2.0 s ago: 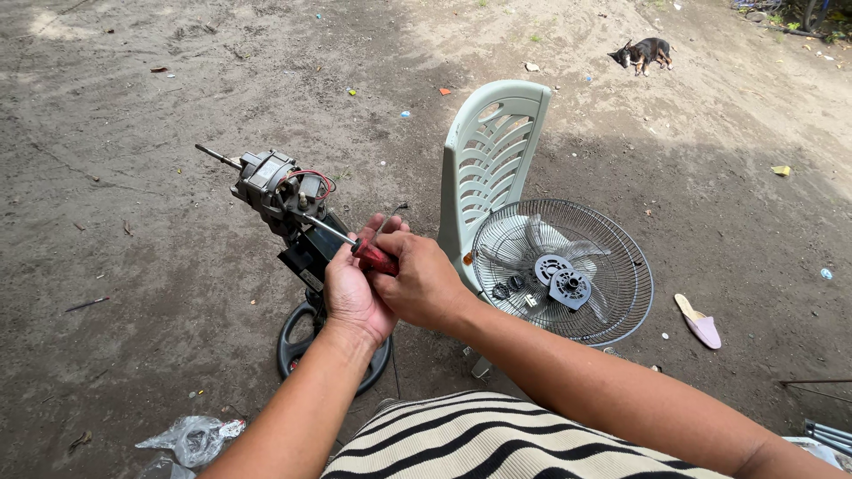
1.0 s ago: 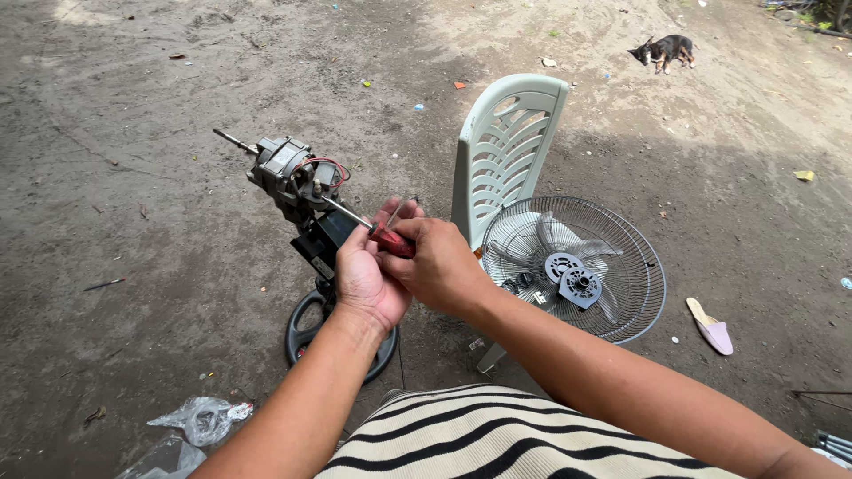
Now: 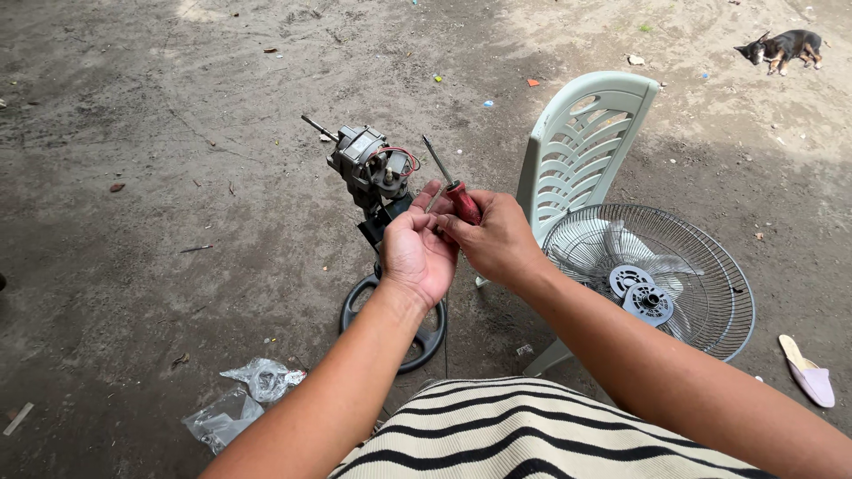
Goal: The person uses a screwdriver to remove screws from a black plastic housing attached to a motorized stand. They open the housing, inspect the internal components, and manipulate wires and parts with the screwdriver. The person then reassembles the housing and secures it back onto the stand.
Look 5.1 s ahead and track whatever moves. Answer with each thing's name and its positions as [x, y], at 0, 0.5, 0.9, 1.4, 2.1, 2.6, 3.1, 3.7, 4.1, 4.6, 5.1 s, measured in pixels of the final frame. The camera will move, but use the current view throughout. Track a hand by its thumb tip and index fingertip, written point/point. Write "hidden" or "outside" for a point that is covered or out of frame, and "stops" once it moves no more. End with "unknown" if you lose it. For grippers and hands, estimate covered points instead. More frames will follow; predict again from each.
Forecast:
red-handled screwdriver: [455, 190] [427, 202] [436, 195] [418, 216] [418, 222] [417, 229] [419, 218] [419, 225] [420, 225] [416, 225] [411, 228]
handful of metal screws: [434, 202] [418, 205] [417, 210] [409, 221] hidden hidden hidden hidden hidden hidden hidden
left hand: [424, 208]/[436, 180] [394, 194]/[425, 175] [412, 217]/[418, 190] [408, 229]/[413, 193] [406, 216]/[430, 202] [413, 219]/[429, 203] [415, 225]/[424, 201] [418, 233]/[428, 206] [421, 230]/[431, 207] [413, 232]/[421, 207] [410, 228]/[416, 204]
right hand: [439, 221]/[442, 219] [425, 234]/[430, 219] [419, 228]/[417, 223] [418, 251]/[420, 240] [413, 243]/[432, 242] [423, 252]/[431, 243] [424, 244]/[434, 241] [422, 252]/[435, 247] stops

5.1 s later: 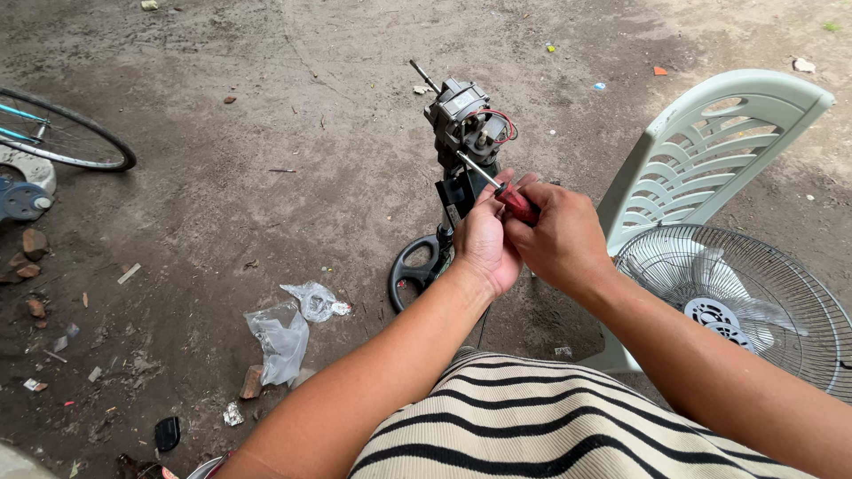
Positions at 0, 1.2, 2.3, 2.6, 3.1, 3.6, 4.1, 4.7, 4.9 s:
red-handled screwdriver: [505, 192] [513, 181] [504, 189] [502, 191] [554, 164] [636, 188] [753, 206] [843, 227] [849, 246]
handful of metal screws: hidden hidden hidden hidden [512, 204] [592, 221] [706, 218] [775, 231] [785, 246]
left hand: [500, 193]/[511, 170] [504, 193]/[516, 173] [500, 197]/[510, 173] [499, 203]/[503, 171] [479, 187]/[508, 166] [593, 209]/[578, 169] [694, 192]/[727, 178] [791, 234]/[802, 207] [791, 254]/[809, 225]
right hand: [507, 217]/[519, 212] [513, 209]/[526, 201] [503, 213]/[514, 201] [504, 215]/[516, 206] [534, 189]/[535, 201] [620, 230]/[622, 221] [735, 242]/[738, 231] [811, 249]/[818, 241] [812, 264]/[819, 264]

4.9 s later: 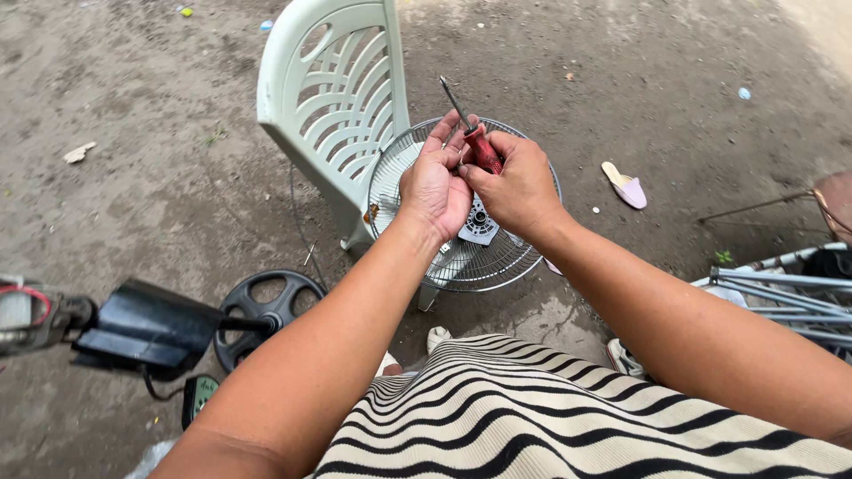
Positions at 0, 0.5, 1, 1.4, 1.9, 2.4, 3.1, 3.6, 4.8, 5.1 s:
red-handled screwdriver: [474, 134] [523, 127] [561, 118] [564, 128] [561, 129] [535, 129] [515, 124] stops
handful of metal screws: [451, 148] hidden hidden hidden hidden [512, 164] [500, 154] [500, 147] hidden hidden
left hand: [457, 156]/[456, 115] [502, 143]/[507, 113] [534, 135]/[542, 111] [549, 124]/[568, 111] [547, 127]/[569, 117] [511, 136]/[526, 124] [484, 121]/[516, 109] [505, 126]/[508, 107] [509, 135]/[518, 110] [514, 130]/[518, 108]
right hand: [462, 169]/[468, 163] [509, 152]/[518, 156] [553, 141]/[558, 135] [559, 151]/[568, 139] [555, 150]/[565, 143] [523, 152]/[528, 149] [508, 152]/[512, 141] [515, 136]/[515, 131] [513, 149]/[516, 141] [518, 148]/[520, 141]

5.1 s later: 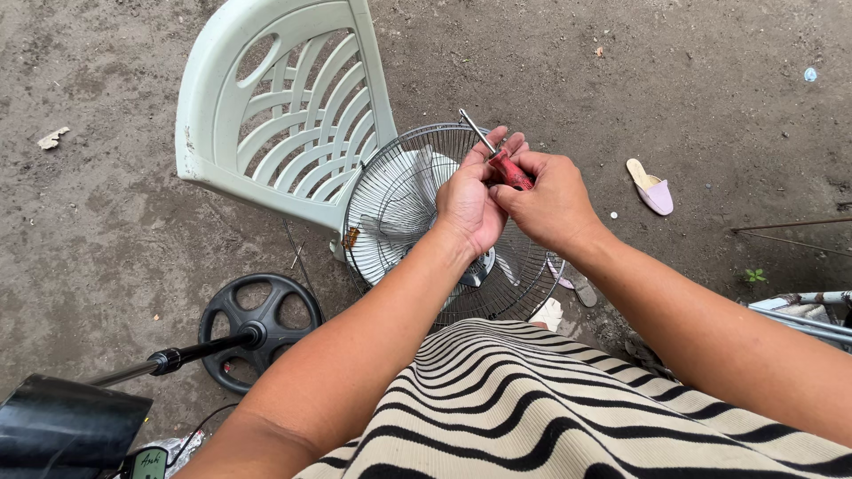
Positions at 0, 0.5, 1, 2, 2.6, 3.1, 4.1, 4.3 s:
red-handled screwdriver: [499, 158] [492, 149] [487, 144] [492, 146] [488, 154] [481, 160] [471, 164] [474, 161]
left hand: [496, 163]/[504, 131] [473, 137]/[493, 125] [466, 139]/[486, 127] [465, 154]/[483, 133] [480, 163]/[490, 137] [479, 168]/[466, 140] [462, 153]/[479, 143] [464, 164]/[476, 140]
right hand: [495, 194]/[500, 183] [494, 183]/[502, 180] [475, 189]/[485, 170] [481, 184]/[486, 169] [490, 177]/[499, 168] [475, 190]/[489, 177] stops

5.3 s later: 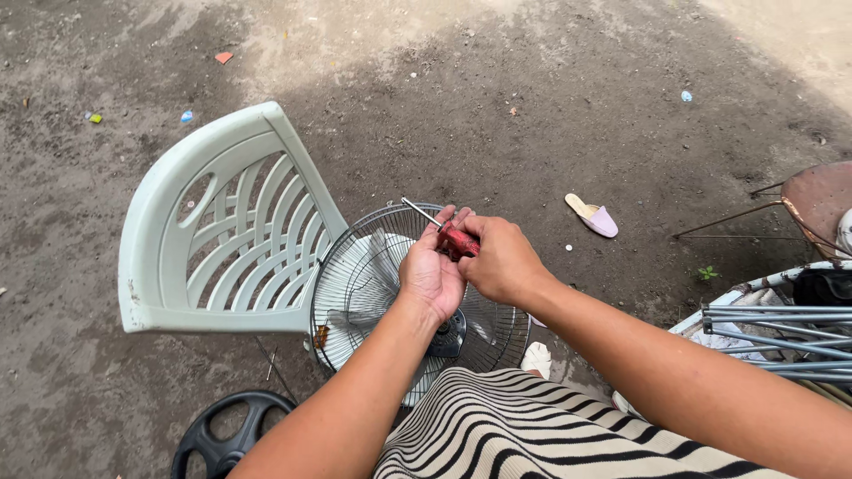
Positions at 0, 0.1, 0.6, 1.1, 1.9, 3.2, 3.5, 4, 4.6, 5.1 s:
red-handled screwdriver: [446, 230] [448, 229] [468, 209] [455, 209] [508, 217] [462, 228] [453, 227] [445, 232] [448, 214] [439, 221]
handful of metal screws: hidden hidden [444, 249] [447, 231] hidden hidden hidden hidden hidden hidden
left hand: [439, 227]/[452, 208] [442, 227]/[454, 206] [444, 224]/[454, 196] [405, 187]/[462, 170] [413, 186]/[423, 179] [453, 223]/[467, 197] [446, 213]/[462, 196] [426, 203]/[460, 195] [424, 201]/[458, 193] [431, 202]/[456, 194]
right hand: [466, 264]/[458, 240] [467, 261]/[459, 237] [466, 237]/[474, 229] [455, 238]/[464, 224] [506, 218]/[494, 237] [451, 259]/[456, 252] [452, 259]/[454, 253] [451, 261]/[454, 257] [438, 241]/[444, 237] [449, 258]/[448, 243]

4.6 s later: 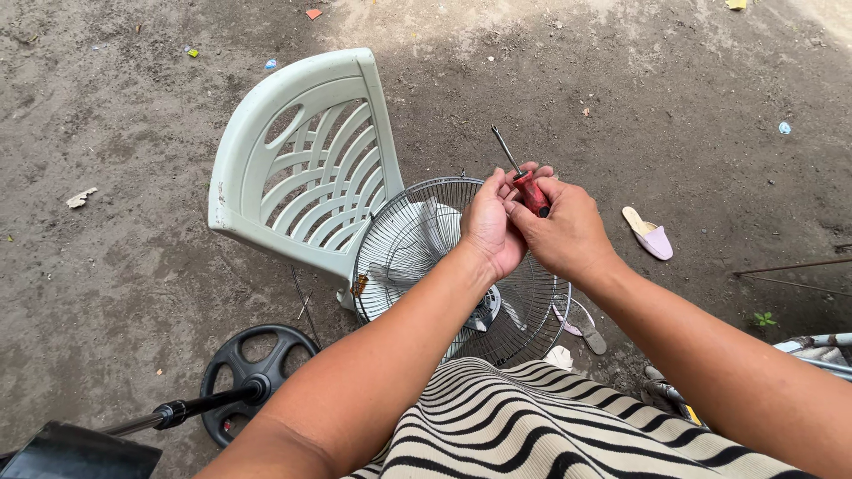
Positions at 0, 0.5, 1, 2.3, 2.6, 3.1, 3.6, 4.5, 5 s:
red-handled screwdriver: [524, 181] [512, 188] [522, 181] [517, 181] [510, 181] [510, 175] [523, 165] [494, 186] [500, 179]
handful of metal screws: hidden hidden hidden hidden hidden hidden [501, 199] [483, 211] [485, 212]
left hand: [498, 169]/[534, 166] [504, 171]/[530, 167] [501, 169]/[534, 164] [506, 177]/[522, 156] [507, 175]/[522, 155] [502, 184]/[514, 149] [486, 166]/[519, 146] [466, 164]/[507, 147] [474, 168]/[502, 155]
right hand: [510, 206]/[515, 204] [515, 226]/[516, 212] [510, 209]/[516, 203] [513, 210]/[525, 201] [511, 206]/[524, 202] [507, 210]/[515, 190] [514, 204]/[516, 192] [491, 224]/[497, 207] [490, 209]/[492, 202]

